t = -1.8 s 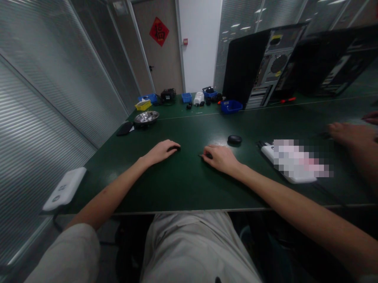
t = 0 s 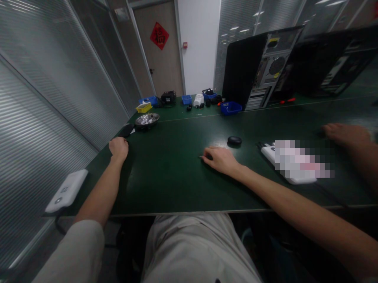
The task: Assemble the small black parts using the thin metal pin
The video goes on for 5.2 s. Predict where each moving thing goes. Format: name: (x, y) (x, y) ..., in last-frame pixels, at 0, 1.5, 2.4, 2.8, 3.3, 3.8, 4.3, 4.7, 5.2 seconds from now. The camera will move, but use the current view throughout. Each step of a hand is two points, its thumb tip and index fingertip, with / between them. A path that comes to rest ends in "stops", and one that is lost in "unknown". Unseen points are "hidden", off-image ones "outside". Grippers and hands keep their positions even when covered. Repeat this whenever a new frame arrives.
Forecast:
left hand: (126, 142)/(125, 142) (192, 164)/(193, 162) (192, 164)/(194, 163) (192, 164)/(194, 162) (192, 164)/(194, 161) (191, 164)/(193, 161) (191, 164)/(193, 162) (191, 164)/(194, 161) (190, 161)/(195, 159)
right hand: (203, 158)/(206, 158) (201, 162)/(202, 162) (200, 163)/(201, 162) (199, 163)/(201, 162) (198, 163)/(200, 162) (200, 163)/(201, 163) (197, 162)/(198, 162) stops

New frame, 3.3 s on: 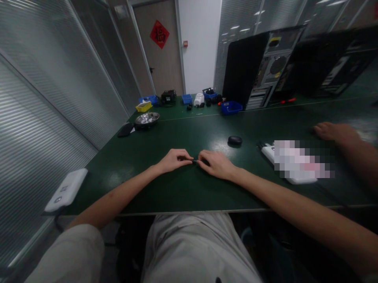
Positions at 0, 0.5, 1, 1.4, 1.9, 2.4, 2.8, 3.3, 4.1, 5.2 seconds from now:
small black plastic part: (194, 162) (194, 162) (194, 161) (194, 161) (194, 160) (193, 160) (193, 161) (184, 156) hidden hidden
left hand: (192, 164)/(194, 161) (192, 164)/(194, 161) (192, 164)/(193, 161) (191, 163)/(195, 160) (191, 161)/(196, 159) (186, 155)/(191, 153) (187, 159)/(194, 153) (183, 158)/(187, 157) (129, 141)/(127, 138) (126, 142)/(125, 142)

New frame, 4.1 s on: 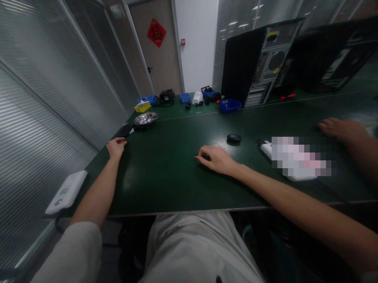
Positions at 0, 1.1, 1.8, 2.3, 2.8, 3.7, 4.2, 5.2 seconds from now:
small black plastic part: hidden hidden hidden hidden (184, 152) (192, 160) stops
left hand: (128, 142)/(126, 139) (125, 142)/(124, 142) (125, 143)/(123, 143) (126, 143)/(124, 143) (179, 152)/(178, 152) (190, 162)/(193, 159) (189, 162)/(194, 158) (190, 162)/(197, 154)

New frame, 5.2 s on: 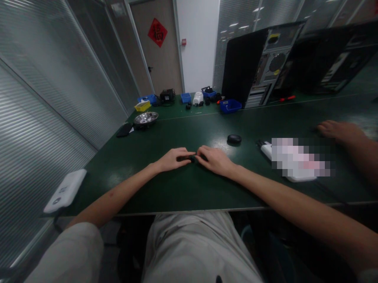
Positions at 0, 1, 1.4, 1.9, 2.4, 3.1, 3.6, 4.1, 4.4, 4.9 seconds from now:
small black plastic part: (193, 159) (184, 150) (133, 141) (130, 141) (130, 141) (139, 139) (194, 162) stops
left hand: (190, 162)/(197, 154) (180, 152)/(186, 147) (134, 141)/(133, 138) (129, 141)/(131, 139) (128, 141)/(130, 140) (139, 138)/(139, 138) (195, 166)/(193, 162) (193, 164)/(194, 161) stops
right hand: (197, 158)/(199, 157) (204, 155)/(207, 155) (205, 156)/(207, 155) (204, 156)/(207, 155) (204, 155)/(207, 155) (204, 156)/(207, 156) (201, 158)/(203, 158) (202, 161)/(204, 161) (201, 162)/(203, 162) (199, 162)/(201, 161)

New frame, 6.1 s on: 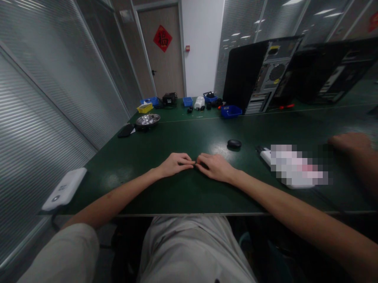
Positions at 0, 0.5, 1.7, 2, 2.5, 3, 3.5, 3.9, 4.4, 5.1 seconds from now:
small black plastic part: (194, 165) (195, 165) (193, 165) (197, 164) (150, 142) (129, 142) (129, 143) hidden hidden (194, 165)
left hand: (193, 168)/(197, 166) (193, 167)/(197, 167) (192, 168)/(198, 163) (196, 166)/(201, 163) (151, 142)/(152, 139) (130, 142)/(130, 140) (129, 142)/(130, 141) (129, 142)/(129, 141) (145, 137)/(143, 137) (193, 167)/(193, 162)
right hand: (198, 166)/(199, 165) (198, 167)/(198, 166) (206, 161)/(207, 160) (206, 161)/(207, 160) (205, 161)/(207, 160) (205, 161)/(207, 160) (205, 161)/(207, 160) (205, 161)/(207, 161) (205, 161)/(206, 160) (201, 165)/(202, 165)

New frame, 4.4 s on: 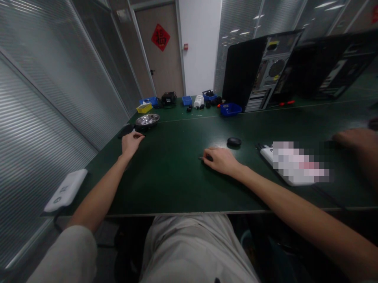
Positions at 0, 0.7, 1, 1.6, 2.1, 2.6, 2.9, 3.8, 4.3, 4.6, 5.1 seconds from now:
small black plastic part: hidden (194, 164) (194, 164) (194, 163) (194, 163) (194, 162) (194, 161) (194, 162) (139, 141) (133, 141) (132, 141)
left hand: (144, 137)/(143, 137) (193, 166)/(193, 161) (192, 165)/(194, 163) (192, 165)/(194, 163) (192, 166)/(195, 163) (192, 164)/(196, 161) (192, 165)/(198, 158) (191, 164)/(199, 162) (141, 141)/(142, 138) (133, 142)/(133, 139) (132, 142)/(133, 139)
right hand: (204, 160)/(206, 159) (201, 164)/(202, 163) (201, 164)/(203, 164) (199, 163)/(201, 163) (197, 165)/(198, 164) (196, 163)/(197, 162) (198, 161)/(199, 159) (204, 158)/(206, 158) stops

